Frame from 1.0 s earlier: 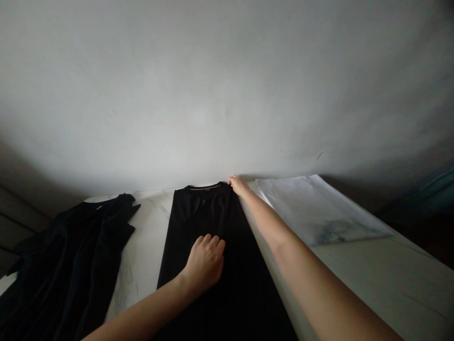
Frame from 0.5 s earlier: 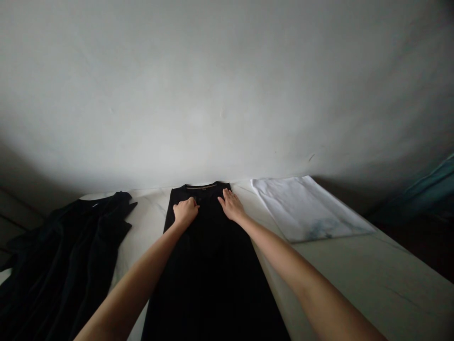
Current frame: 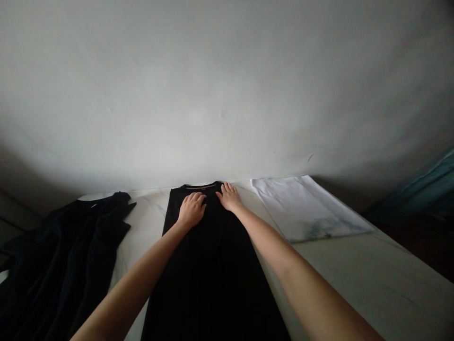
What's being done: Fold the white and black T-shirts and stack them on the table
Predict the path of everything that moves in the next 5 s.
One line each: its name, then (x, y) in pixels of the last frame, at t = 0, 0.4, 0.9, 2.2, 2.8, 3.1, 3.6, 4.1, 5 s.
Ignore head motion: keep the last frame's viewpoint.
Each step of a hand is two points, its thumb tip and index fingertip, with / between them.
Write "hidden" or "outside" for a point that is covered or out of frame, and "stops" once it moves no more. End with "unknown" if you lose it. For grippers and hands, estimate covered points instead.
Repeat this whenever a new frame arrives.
black T-shirt with striped inner collar: (209, 260) (210, 271) (213, 304) outside outside outside outside (206, 307) (207, 263)
left hand: (205, 205)/(206, 198) (210, 214)/(212, 202) (223, 249)/(223, 228) (233, 312)/(230, 271) outside outside outside outside (171, 222)/(169, 226)
right hand: (217, 192)/(223, 185) (218, 194)/(226, 185) (219, 235)/(223, 218) outside/(234, 297) outside outside outside (292, 336)/(270, 308) (231, 213)/(232, 216)

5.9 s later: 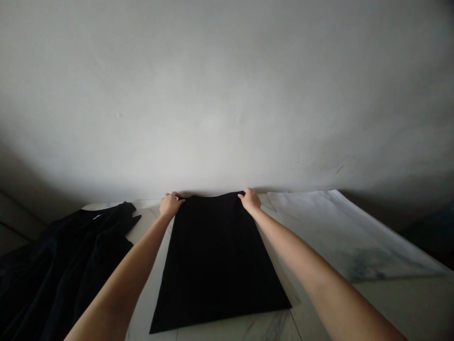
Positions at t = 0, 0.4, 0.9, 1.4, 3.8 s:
black T-shirt with striped inner collar: (216, 258) (216, 255) (222, 230) (392, 187) (350, 235)
left hand: (185, 199)/(181, 198) (190, 203)/(183, 200) (200, 177)/(194, 177) outside/(386, 119) (326, 254)/(309, 244)

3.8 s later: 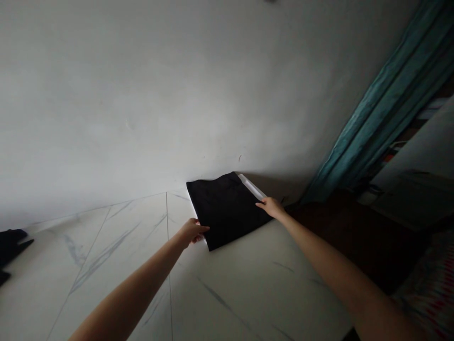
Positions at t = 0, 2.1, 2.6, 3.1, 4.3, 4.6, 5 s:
black T-shirt with white neck label: (10, 248) (10, 248) hidden hidden outside outside hidden
left hand: (212, 227)/(206, 223) (173, 231)/(172, 216) outside outside/(7, 262) (38, 256)/(48, 250) (51, 266)/(59, 247) outside/(18, 276)

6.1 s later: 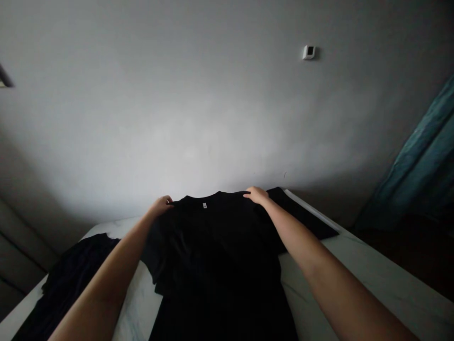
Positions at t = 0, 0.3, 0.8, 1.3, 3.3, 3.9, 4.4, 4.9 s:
black T-shirt with white neck label: (220, 275) (212, 265) (212, 266) (211, 276) (212, 315) (211, 322) (219, 314) (217, 308)
left hand: (172, 206)/(173, 204) (175, 210)/(176, 209) (169, 219)/(163, 222) (155, 225)/(151, 226) outside (175, 315)/(178, 286) (207, 270)/(209, 253) (207, 250)/(208, 237)
right hand: (244, 196)/(245, 197) (235, 200)/(236, 201) (236, 205)/(243, 208) (256, 204)/(256, 202) unknown

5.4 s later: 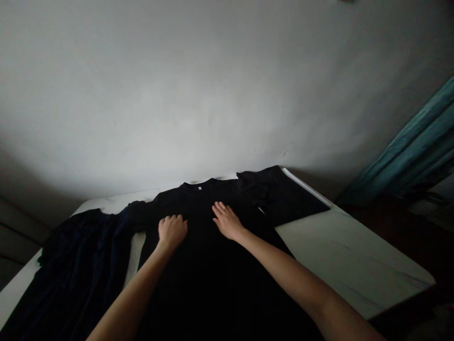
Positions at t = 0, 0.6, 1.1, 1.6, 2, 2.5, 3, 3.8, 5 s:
black T-shirt with white neck label: (211, 265) (211, 265) (208, 231) (214, 256) stops
left hand: (185, 223)/(181, 217) (186, 193)/(187, 188) (183, 187)/(182, 186) (195, 191)/(192, 185) (181, 198)/(180, 191) (195, 194)/(197, 189) (194, 194)/(195, 187) (185, 200)/(184, 193) (191, 248)/(191, 232)
right hand: (214, 219)/(214, 208) (212, 190)/(209, 185) (214, 182)/(213, 180) (203, 190)/(206, 183) (216, 188)/(220, 182) (203, 191)/(201, 187) (201, 192)/(203, 185) (214, 191)/(217, 184) (216, 234)/(217, 220)

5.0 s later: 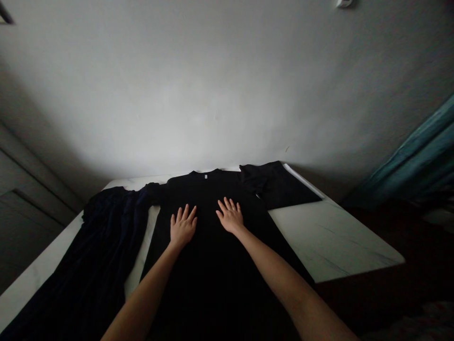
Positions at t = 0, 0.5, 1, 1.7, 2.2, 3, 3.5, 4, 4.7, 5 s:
black T-shirt with white neck label: (216, 251) (216, 251) (216, 251) (216, 251) (216, 251) (211, 219) (211, 218) (212, 226) (211, 228) (208, 225)
left hand: (196, 220)/(196, 208) (209, 230)/(209, 215) (170, 278)/(171, 260) (192, 200)/(185, 192) (180, 184)/(175, 180) (239, 183)/(238, 176) (250, 191)/(246, 181) (247, 189)/(240, 180) (156, 194)/(147, 190) (152, 188)/(151, 186)
right hand: (216, 212)/(218, 202) (212, 222)/(213, 211) (260, 252)/(264, 231) (221, 197)/(224, 190) (223, 180)/(228, 174) (257, 177)/(262, 177) (261, 173)/(260, 172) (250, 188)/(246, 182) (183, 187)/(180, 188) (160, 190)/(152, 180)

